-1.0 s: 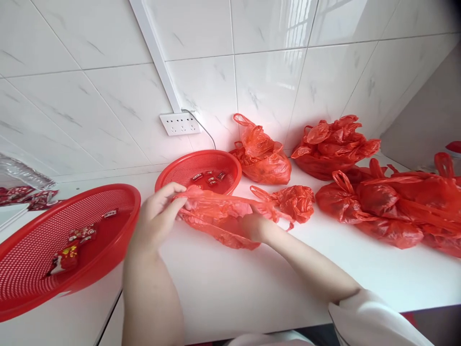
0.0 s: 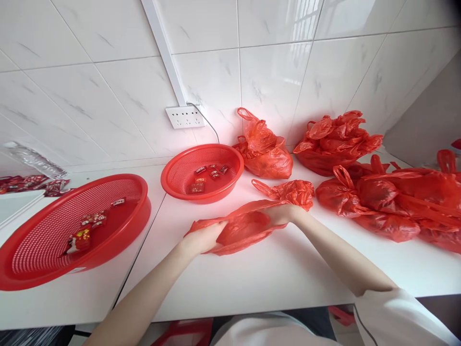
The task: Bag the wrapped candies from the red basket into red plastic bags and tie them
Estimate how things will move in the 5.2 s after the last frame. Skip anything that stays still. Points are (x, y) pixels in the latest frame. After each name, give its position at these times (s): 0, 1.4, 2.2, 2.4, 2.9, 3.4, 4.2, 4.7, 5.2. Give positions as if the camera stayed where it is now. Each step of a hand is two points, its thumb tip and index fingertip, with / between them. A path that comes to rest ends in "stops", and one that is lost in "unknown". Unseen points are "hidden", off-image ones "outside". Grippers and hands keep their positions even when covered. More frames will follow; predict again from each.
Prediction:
red plastic basket: (202, 173) (202, 173) (207, 156) (210, 155) (212, 158) (211, 157) (227, 156) (224, 157) (212, 157)
red candy packet with round floral pattern: (197, 187) (197, 187) (197, 187) (197, 187) (197, 187) (197, 187) (197, 187) (226, 197) (233, 182)
small red and white wrapped candy: hidden hidden hidden hidden (237, 198) (238, 197) (242, 216) stops
left hand: (222, 242)/(229, 238) (198, 193)/(207, 203) (213, 206)/(213, 203) (217, 207)/(219, 201) (217, 207)/(219, 198) (216, 207)/(220, 199) (222, 210)/(223, 204) (224, 210)/(225, 202) (218, 207)/(221, 202)
right hand: (261, 226)/(256, 218) (255, 215)/(249, 207) (241, 176)/(238, 173) (235, 193)/(231, 191) (239, 202)/(232, 200) (238, 197)/(236, 196) (230, 212)/(229, 190) (229, 217)/(222, 199) (236, 188)/(233, 187)

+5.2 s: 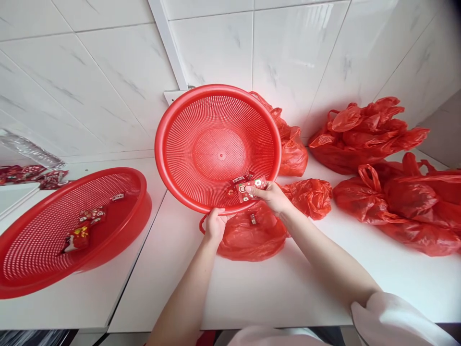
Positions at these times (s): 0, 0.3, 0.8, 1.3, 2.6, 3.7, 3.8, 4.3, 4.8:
red candy packet with round floral pattern: (250, 189) (250, 188) (244, 192) (246, 190) (245, 191) (251, 191) (251, 192) (252, 193) (245, 221)
right hand: (247, 189)/(243, 186) (246, 187)/(243, 187) (248, 181)/(242, 190) (242, 197)/(240, 194) (244, 191)/(243, 193) (250, 181)/(243, 186) (249, 182)/(244, 187) (248, 183)/(246, 191) (245, 207)/(245, 204)

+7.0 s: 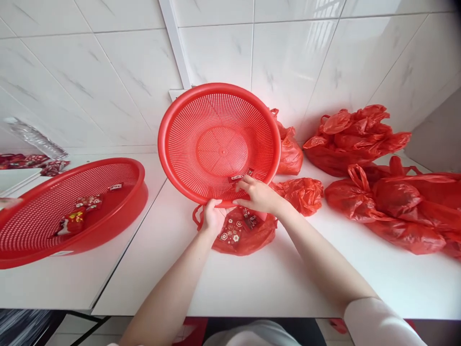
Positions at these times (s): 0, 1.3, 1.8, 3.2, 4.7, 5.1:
red plastic basket: (220, 146) (224, 142) (225, 142) (229, 139) (273, 70) (266, 78)
red plastic basket: (72, 211) (72, 211) (72, 211) (72, 211) (58, 211) (116, 176)
dark red candy with white label: (236, 178) (236, 178) (236, 178) (232, 191) (230, 212) (230, 212)
red and orange wrapped candy: hidden (239, 183) (240, 223) hidden hidden hidden
left hand: (223, 199)/(226, 195) (224, 201)/(226, 197) (224, 201)/(226, 198) (223, 201)/(225, 199) (158, 196)/(134, 195) (165, 193)/(141, 196)
right hand: (235, 202)/(236, 192) (241, 184)/(242, 186) (235, 205)/(227, 194) (236, 194)/(239, 191) (296, 154)/(302, 145) (294, 157)/(298, 147)

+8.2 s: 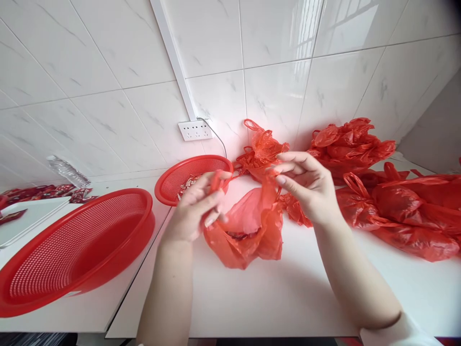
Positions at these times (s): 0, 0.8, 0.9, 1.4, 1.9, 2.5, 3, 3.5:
red plastic bag: (245, 229) (241, 234) (239, 230) (239, 217) (239, 234) (250, 216) (257, 216) (258, 227)
left hand: (225, 197)/(228, 181) (234, 180)/(248, 184) (229, 177)/(246, 180) (233, 207)/(246, 194) (232, 198)/(239, 200) (206, 200)/(206, 199) (208, 204)/(215, 195) (220, 202)/(219, 198)
right hand: (278, 180)/(278, 160) (256, 191)/(256, 181) (259, 193)/(261, 183) (252, 190)/(248, 187) (253, 188)/(252, 183) (280, 163)/(282, 170) (286, 175)/(290, 180) (242, 232)/(241, 208)

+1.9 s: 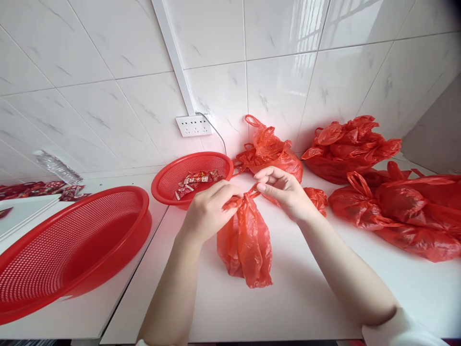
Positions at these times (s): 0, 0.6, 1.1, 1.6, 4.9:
red plastic bag: (246, 238) (257, 218) (261, 216) (260, 227) (440, 180)
left hand: (235, 197)/(243, 200) (207, 199)/(208, 198) (208, 203)/(216, 193) (221, 202)/(221, 197) (258, 223)/(258, 211)
right hand: (259, 187)/(257, 182) (287, 161)/(288, 169) (291, 173)/(294, 178) (244, 233)/(242, 207) (344, 271)/(336, 263)

